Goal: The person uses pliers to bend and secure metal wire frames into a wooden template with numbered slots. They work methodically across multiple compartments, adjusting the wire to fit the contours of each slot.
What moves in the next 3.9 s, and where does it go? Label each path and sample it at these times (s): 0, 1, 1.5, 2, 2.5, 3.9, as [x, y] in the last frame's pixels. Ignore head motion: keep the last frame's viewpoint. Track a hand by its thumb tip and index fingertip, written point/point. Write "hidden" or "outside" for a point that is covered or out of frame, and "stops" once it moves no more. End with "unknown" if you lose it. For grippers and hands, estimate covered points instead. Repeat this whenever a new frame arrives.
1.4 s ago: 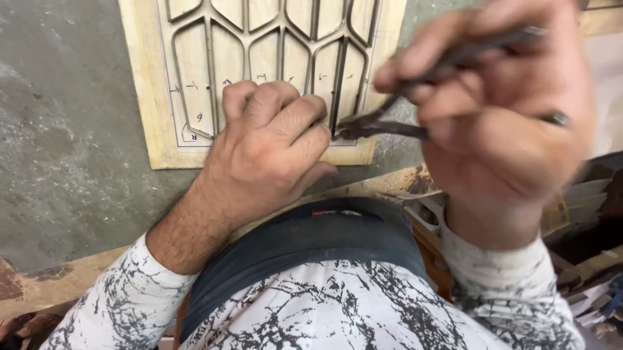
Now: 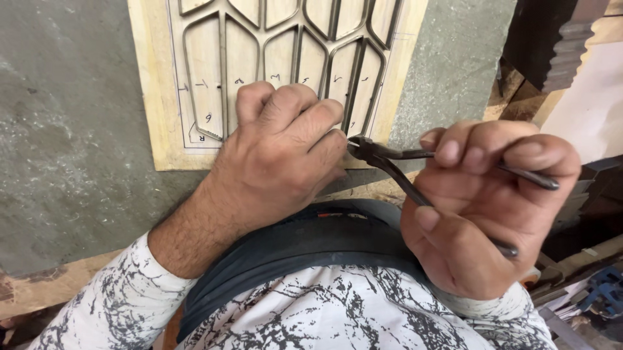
dark metal pliers: [414, 171] [398, 168] [407, 187] [423, 164] [421, 151] [413, 137]
right hand: [428, 210]/[518, 162] [431, 190]/[504, 177] [424, 209]/[480, 203] [456, 178]/[511, 183] [464, 179]/[522, 154] [466, 163]/[524, 82]

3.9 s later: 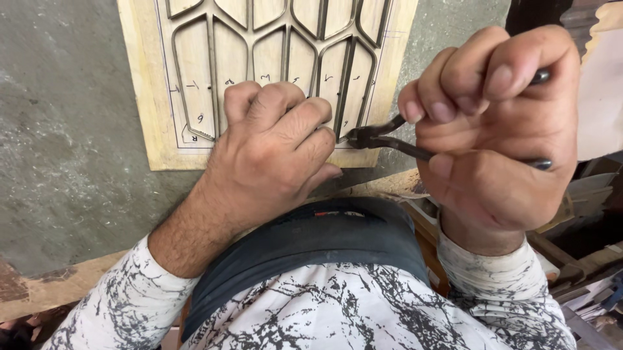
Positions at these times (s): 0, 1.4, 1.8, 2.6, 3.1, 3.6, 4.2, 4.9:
dark metal pliers: [407, 136] [423, 175] [441, 191] [494, 178] [504, 143] [493, 133] [473, 131] [462, 124]
wooden template board with metal frames: [268, 28] [274, 27] [291, 24] [305, 77] [296, 60] [292, 51] [285, 46] [287, 34]
left hand: [336, 175]/[323, 144] [341, 178]/[323, 129] [254, 156]/[153, 63] [324, 207]/[306, 164] [363, 165]/[373, 125] [371, 150]/[373, 113] [371, 142]/[375, 111] [361, 130]/[384, 107]
right hand: [463, 162]/[519, 76] [452, 183]/[502, 182] [471, 200]/[527, 193] [530, 172]/[558, 171] [560, 159]/[538, 168] [515, 150]/[569, 153] [502, 161]/[563, 146] [482, 146]/[532, 161]

